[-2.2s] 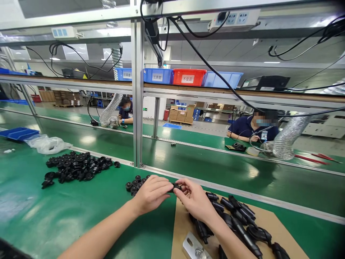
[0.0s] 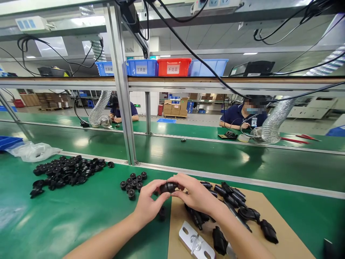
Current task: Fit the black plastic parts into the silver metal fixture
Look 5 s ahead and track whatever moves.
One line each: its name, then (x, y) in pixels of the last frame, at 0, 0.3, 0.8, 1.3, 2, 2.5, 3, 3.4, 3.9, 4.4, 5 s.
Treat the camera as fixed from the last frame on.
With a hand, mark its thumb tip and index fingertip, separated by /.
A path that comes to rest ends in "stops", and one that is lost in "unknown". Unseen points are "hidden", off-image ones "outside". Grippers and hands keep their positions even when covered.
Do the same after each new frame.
black plastic cylinder: (164, 188) (164, 187) (164, 187) (166, 192) (164, 187) (165, 187) (164, 212) stops
black plastic spouted cap: (154, 191) (154, 191) (154, 191) (154, 191) (154, 191) (154, 191) (154, 191) (157, 189) (177, 184) (175, 187) (171, 185)
left hand: (168, 193)/(168, 184) (169, 193)/(170, 183) (167, 193)/(168, 183) (169, 198)/(170, 186) (167, 194)/(167, 179) (164, 193)/(168, 184) (144, 178)/(147, 173) (147, 185)/(149, 180) (167, 193)/(165, 183) (168, 193)/(170, 181) (166, 190)/(168, 177)
right hand: (173, 191)/(168, 184) (177, 189)/(167, 183) (173, 190)/(170, 183) (174, 183)/(179, 194) (174, 187)/(180, 196) (168, 187)/(170, 190) (164, 211)/(164, 203) (158, 198)/(154, 188) (177, 193)/(174, 181) (173, 195)/(170, 185) (175, 188)/(167, 181)

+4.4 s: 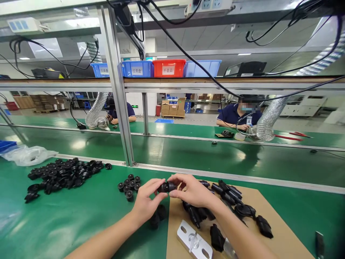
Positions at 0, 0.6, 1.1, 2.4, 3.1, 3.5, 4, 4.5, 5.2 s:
silver slotted metal fixture: (194, 242) (194, 242) (194, 242) (194, 242) (194, 242) (194, 242) (194, 242) (194, 242) (196, 249)
black plastic cylinder: (164, 187) (161, 185) (162, 187) (160, 189) (160, 186) (162, 190) (162, 187) (199, 208) (202, 229)
left hand: (165, 193)/(167, 181) (164, 190)/(165, 177) (164, 191)/(165, 180) (163, 193)/(165, 182) (163, 192)/(162, 176) (166, 196)/(165, 180) (162, 193)/(162, 180) (182, 236)/(184, 205) (182, 251)/(190, 217)
right hand: (170, 195)/(168, 185) (172, 187)/(164, 181) (174, 186)/(163, 180) (171, 190)/(162, 187) (169, 186)/(167, 186) (169, 188)/(174, 197) (169, 183)/(168, 187) (200, 196)/(206, 207) (201, 214)/(214, 228)

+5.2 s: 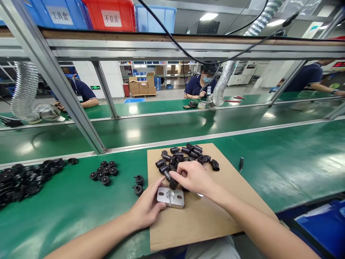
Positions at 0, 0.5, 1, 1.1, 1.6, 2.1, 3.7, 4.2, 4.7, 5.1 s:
silver slotted metal fixture: (171, 198) (169, 197) (170, 199) (170, 200) (171, 201) (173, 205) hidden hidden (166, 203) (173, 211)
silver metal pressing block: (200, 195) hidden hidden hidden (195, 186) (192, 191) hidden hidden hidden hidden
black plastic cylinder: (174, 183) (169, 191) (169, 189) (169, 189) (171, 201) stops
left hand: (161, 203)/(165, 178) (162, 200)/(163, 177) (164, 197)/(164, 179) (164, 197)/(164, 179) (164, 206)/(167, 183) (164, 208)/(169, 185) unknown
right hand: (172, 173)/(182, 179) (167, 180)/(176, 186) (174, 192)/(164, 188) (173, 194)/(163, 189) (194, 191)/(198, 184) (203, 199)/(188, 184) unknown

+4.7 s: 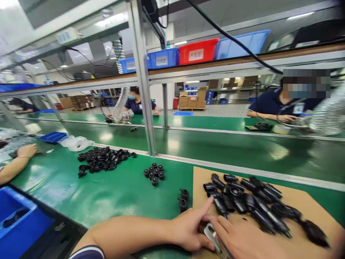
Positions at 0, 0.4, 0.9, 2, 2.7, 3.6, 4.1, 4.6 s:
silver slotted metal fixture: (217, 241) (228, 257) (232, 258) outside (226, 250) (225, 247) (226, 249) (226, 246)
silver metal pressing block: hidden hidden hidden hidden (247, 242) outside stops
black plastic cylinder: (184, 196) (184, 196) (184, 196) (184, 196) (184, 196) (184, 196) (193, 189) (230, 232)
black plastic cylinder: (229, 242) (229, 242) (229, 242) (229, 242) (229, 242) (241, 199) hidden hidden
left hand: outside/(210, 197) (218, 250)/(213, 198) outside/(210, 197) outside/(220, 201) outside/(213, 198) outside/(224, 214) outside/(230, 228) (217, 250)/(219, 214)
right hand: (227, 250)/(210, 223) (231, 249)/(223, 243) (234, 251)/(221, 243) (233, 249)/outside outside/(244, 235) (237, 197)/(232, 191) (197, 186)/(195, 186) (238, 226)/(233, 224)

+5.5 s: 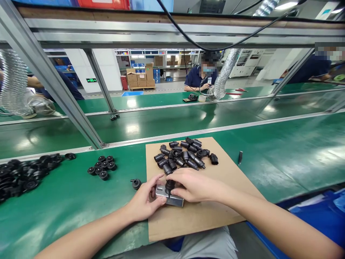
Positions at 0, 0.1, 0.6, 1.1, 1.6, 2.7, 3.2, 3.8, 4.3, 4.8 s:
silver slotted metal fixture: (170, 196) (170, 196) (169, 197) (169, 198) (170, 199) (163, 199) (164, 200) (170, 202) (165, 198) (164, 199)
silver metal pressing block: (200, 197) (200, 197) (200, 197) (196, 191) (199, 194) (169, 197) (171, 201) (174, 203) (171, 200) (168, 198)
black plastic cylinder: (170, 187) (170, 187) (169, 186) (169, 198) stops
left hand: (166, 198)/(165, 175) (166, 198)/(164, 175) (166, 197)/(164, 175) (167, 205)/(166, 177) (166, 210)/(167, 179) (169, 212)/(160, 168) (169, 212)/(156, 166) (171, 213)/(156, 166) (172, 207)/(157, 166) (174, 222)/(155, 166)
right hand: (175, 192)/(163, 183) (175, 192)/(161, 184) (173, 190)/(172, 188) (199, 199)/(186, 187) (205, 203)/(186, 184) (176, 211)/(159, 182) (172, 210)/(156, 187) (179, 210)/(164, 191) (174, 212)/(171, 195) (167, 213)/(172, 195)

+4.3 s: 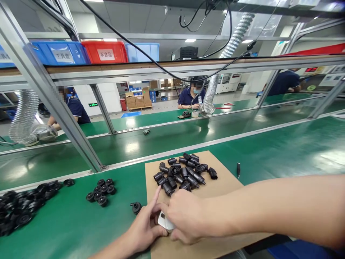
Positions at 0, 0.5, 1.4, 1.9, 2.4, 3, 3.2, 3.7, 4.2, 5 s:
silver slotted metal fixture: (165, 222) (164, 223) (171, 234) (168, 230) (165, 226) (170, 227) (167, 227) (171, 228) (173, 227) (168, 214)
silver metal pressing block: (171, 222) (169, 220) hidden hidden hidden hidden hidden (200, 220) stops
black plastic cylinder with spouted cap: (136, 208) (136, 208) (136, 208) (136, 208) (136, 208) (136, 208) (136, 208) (136, 208) (149, 187) (169, 207)
black plastic cylinder: (169, 220) (169, 220) (169, 220) (169, 220) (169, 220) (169, 220) (168, 210) (166, 190) hidden hidden
left hand: (173, 231)/(156, 186) (177, 250)/(154, 185) outside/(154, 185) (168, 254)/(157, 186) (173, 252)/(160, 186) (178, 248)/(160, 190) (177, 246)/(159, 189) (176, 253)/(172, 203) (167, 238)/(172, 207) (164, 220)/(163, 194)
right hand: (176, 237)/(171, 217) (169, 240)/(173, 218) (173, 237)/(163, 220) unknown

